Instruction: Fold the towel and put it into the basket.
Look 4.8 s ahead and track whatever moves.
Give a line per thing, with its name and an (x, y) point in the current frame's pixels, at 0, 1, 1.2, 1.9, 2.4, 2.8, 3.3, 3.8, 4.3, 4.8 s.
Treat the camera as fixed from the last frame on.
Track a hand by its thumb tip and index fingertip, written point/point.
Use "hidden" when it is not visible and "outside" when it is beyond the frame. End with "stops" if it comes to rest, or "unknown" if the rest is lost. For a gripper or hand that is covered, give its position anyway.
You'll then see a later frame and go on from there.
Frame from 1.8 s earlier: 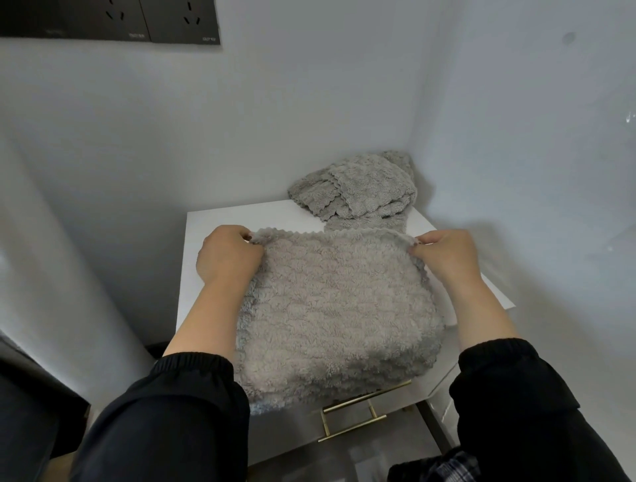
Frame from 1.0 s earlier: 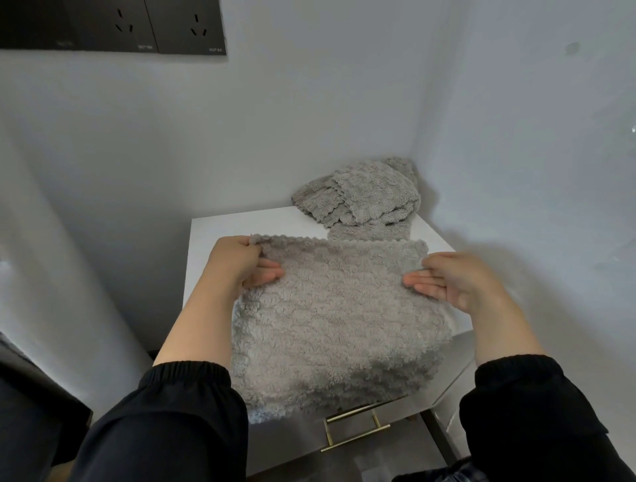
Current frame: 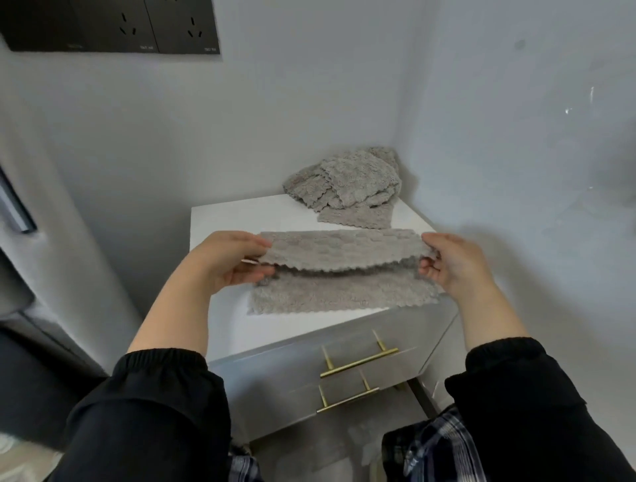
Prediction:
gray fluffy towel: (345, 268) (341, 272) (342, 273) (342, 272) (343, 274) (344, 274) (343, 276) (356, 300) (351, 295) (342, 276)
left hand: (262, 254)/(271, 249) (251, 288)/(264, 283) (250, 296)/(262, 293) (355, 306)/(347, 292) (348, 302)/(348, 307) (358, 295)/(354, 298) (349, 288)/(344, 257) (339, 268)/(332, 250) (336, 272)/(334, 245) (327, 223)/(329, 219)
right hand: (419, 237)/(422, 240) (436, 268)/(433, 272) (437, 277)/(431, 280) (431, 289)/(441, 303) (434, 299)/(442, 307) (442, 295)/(440, 308) (416, 292)/(424, 297) (412, 252)/(421, 251) (375, 238)/(382, 241) (364, 225)/(356, 209)

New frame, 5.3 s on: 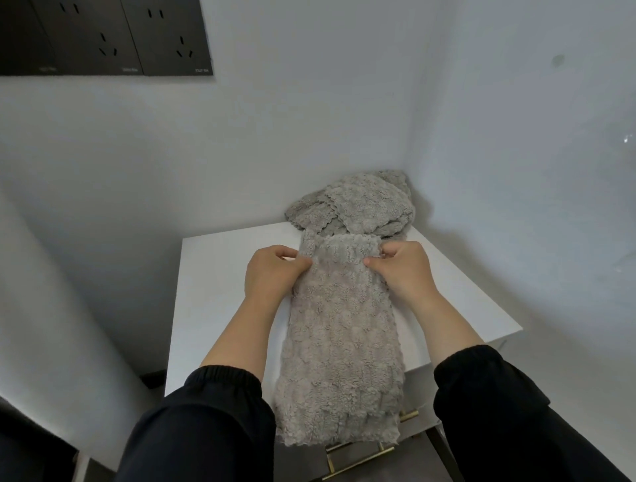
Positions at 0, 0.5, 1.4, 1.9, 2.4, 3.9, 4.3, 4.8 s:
gray fluffy towel: (341, 333) (343, 331) (342, 342) (342, 345) (345, 313) (345, 326) (345, 300) (346, 318)
left hand: (312, 256)/(305, 258) (300, 258)/(303, 254) (292, 292)/(298, 280) (295, 299)/(298, 286) (292, 276)/(306, 252) (314, 307)/(304, 295) (314, 289)/(306, 273) (328, 288)/(309, 302)
right hand: (363, 261)/(393, 261) (378, 260)/(376, 264) (377, 293)/(380, 279) (373, 301)/(374, 286) (376, 274)/(370, 254) (371, 310)/(371, 275) (374, 287)/(371, 261) (365, 309)/(371, 301)

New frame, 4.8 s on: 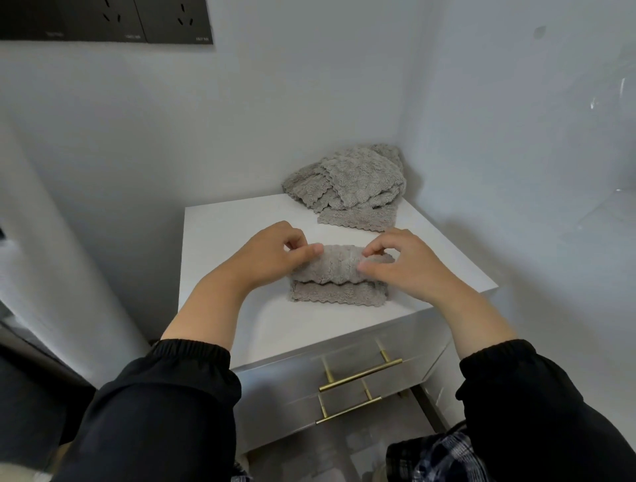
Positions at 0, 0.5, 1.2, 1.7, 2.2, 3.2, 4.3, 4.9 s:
gray fluffy towel: (339, 274) (338, 280) (349, 269) (443, 266) outside outside outside outside
left hand: (322, 247)/(305, 260) (331, 271)/(323, 254) (339, 275)/(325, 259) (436, 274)/(424, 258) outside outside outside outside
right hand: (355, 266)/(361, 259) (346, 281)/(359, 274) (353, 265)/(362, 258) (454, 233)/(466, 245) outside outside outside outside

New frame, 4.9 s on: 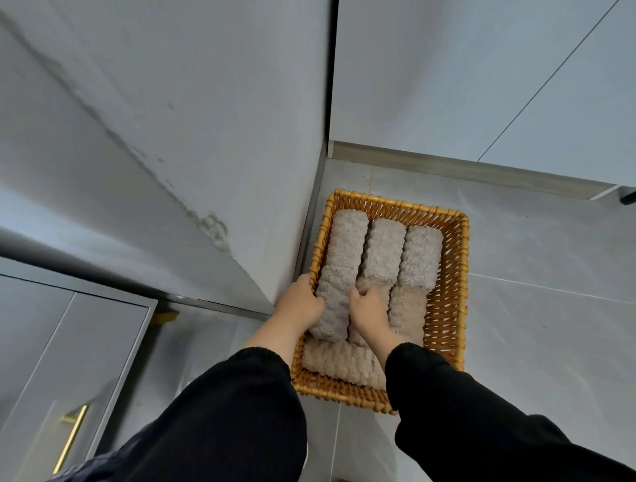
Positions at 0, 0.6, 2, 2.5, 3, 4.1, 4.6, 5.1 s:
gray fluffy towel: (334, 308) (347, 371) hidden hidden hidden hidden hidden hidden
left hand: (322, 297)/(321, 280) (371, 236)/(363, 176) outside outside unknown
right hand: (353, 285)/(354, 292) (429, 154)/(410, 162) outside outside unknown

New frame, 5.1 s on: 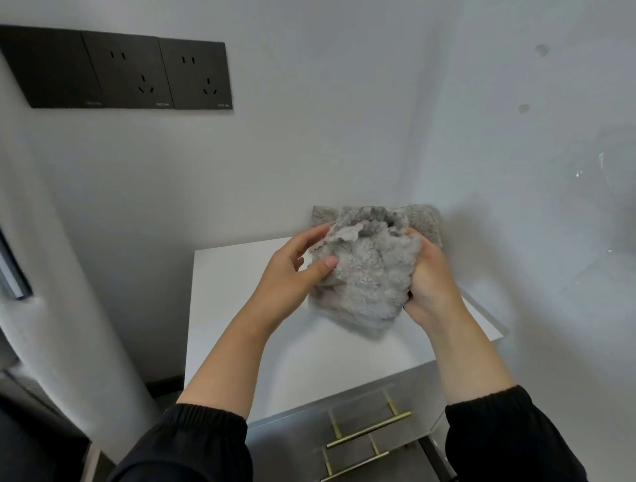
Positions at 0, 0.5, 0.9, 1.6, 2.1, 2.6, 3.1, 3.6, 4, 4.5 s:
gray scalloped towel: (365, 270) (335, 300) (344, 287) (336, 332) (339, 341) (341, 341) (343, 338) (340, 322) (332, 335) (324, 332)
left hand: (336, 257)/(338, 225) (316, 247)/(320, 251) (296, 239)/(311, 244) (307, 306)/(310, 298) (295, 288)/(285, 255) (299, 269)/(308, 282) (278, 264)/(276, 267) (273, 278)/(275, 279) (253, 293)/(255, 297) (230, 311)/(219, 285)
right hand: (383, 239)/(369, 238) (404, 234)/(393, 249) (397, 252)/(392, 254) (368, 307)/(365, 294) (392, 263)/(391, 265) (397, 264)/(385, 259) (409, 264)/(405, 254) (410, 274)/(408, 268) (403, 309)/(398, 313) (425, 320)/(422, 328)

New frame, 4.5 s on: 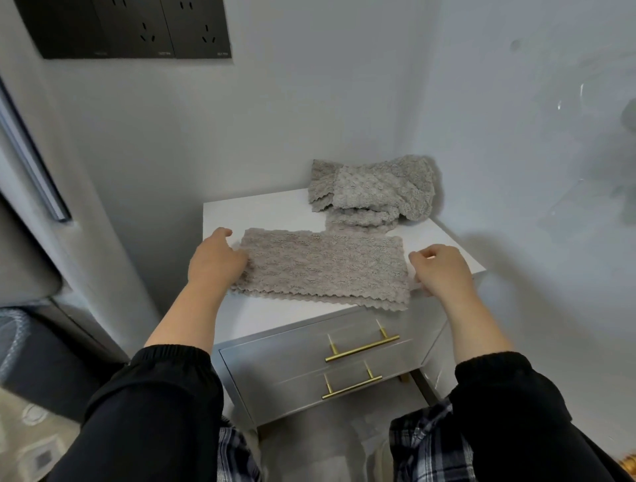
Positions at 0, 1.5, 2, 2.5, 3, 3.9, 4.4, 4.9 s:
gray scalloped towel: (323, 266) (335, 260) (339, 260) (338, 262) (349, 282) (361, 285) (343, 286) (346, 282)
left hand: (239, 249)/(228, 228) (330, 262)/(322, 275) (347, 278)/(348, 246) (348, 280)/(351, 249) (369, 266)/(347, 262) (335, 235)/(331, 237) (307, 221)/(290, 231) (302, 227)/(303, 224)
right hand: (414, 255)/(411, 263) (399, 258)/(405, 269) (420, 268)/(434, 279) (410, 276)/(428, 299) (422, 239)/(420, 243) (370, 229)/(374, 223) (354, 225)/(362, 231) (366, 219)/(365, 216)

